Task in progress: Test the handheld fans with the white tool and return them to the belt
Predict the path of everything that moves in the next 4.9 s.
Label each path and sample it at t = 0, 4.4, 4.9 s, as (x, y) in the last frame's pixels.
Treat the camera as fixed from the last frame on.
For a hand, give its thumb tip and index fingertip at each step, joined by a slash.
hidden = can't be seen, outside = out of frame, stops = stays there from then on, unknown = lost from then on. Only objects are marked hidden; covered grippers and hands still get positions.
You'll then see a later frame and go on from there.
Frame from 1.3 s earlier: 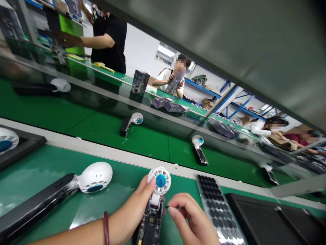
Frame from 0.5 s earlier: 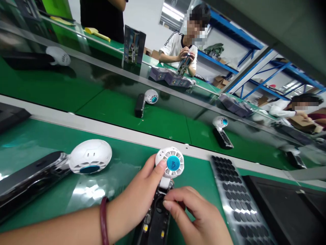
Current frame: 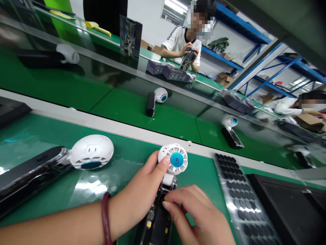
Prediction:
handheld fan with white head: (164, 191) (189, 106) (189, 106)
handheld fan with white head: (155, 101) (135, 163) (141, 169)
left hand: (167, 155)/(172, 159) (143, 172)/(139, 159) (143, 177)/(137, 158)

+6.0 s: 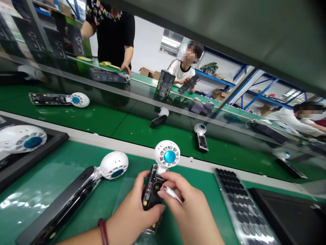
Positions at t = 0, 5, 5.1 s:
handheld fan with white head: (159, 178) (199, 137) (199, 137)
handheld fan with white head: (159, 118) (181, 208) (180, 215)
left hand: (162, 204)/(152, 176) (171, 233)/(165, 202) (165, 242)/(164, 209)

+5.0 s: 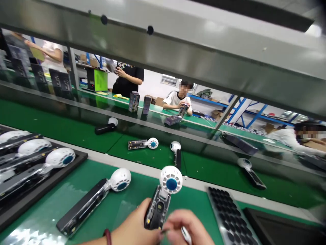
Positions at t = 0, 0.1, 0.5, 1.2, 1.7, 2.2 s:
handheld fan with white head: (162, 199) (164, 208) (161, 212) stops
small white tool: hidden hidden (181, 206) (167, 222) stops
left hand: (161, 233)/(159, 210) outside/(158, 218) outside/(158, 222) outside/(158, 224) stops

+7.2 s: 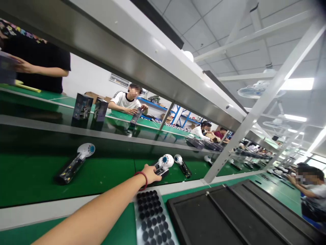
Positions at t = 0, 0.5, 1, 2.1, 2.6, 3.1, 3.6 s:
handheld fan with white head: (162, 166) outside outside outside outside outside hidden
small white tool: hidden hidden hidden outside outside outside (116, 215)
left hand: (158, 174)/(156, 172) outside outside outside outside outside outside

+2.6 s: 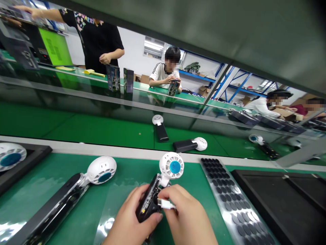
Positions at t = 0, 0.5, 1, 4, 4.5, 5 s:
handheld fan with white head: (159, 186) (159, 187) (152, 199) (145, 119) (133, 123) (133, 123)
handheld fan with white head: hidden hidden hidden (191, 186) (193, 185) (149, 194)
small white tool: (166, 204) (166, 200) (195, 167) hidden hidden (190, 220)
left hand: (154, 211)/(149, 187) (156, 207)/(150, 188) (149, 192)/(154, 184) (156, 123)/(155, 120) (211, 202)/(197, 188) (141, 178)/(160, 208)
right hand: (173, 209)/(160, 203) (170, 200)/(162, 182) (201, 168)/(195, 160) unknown

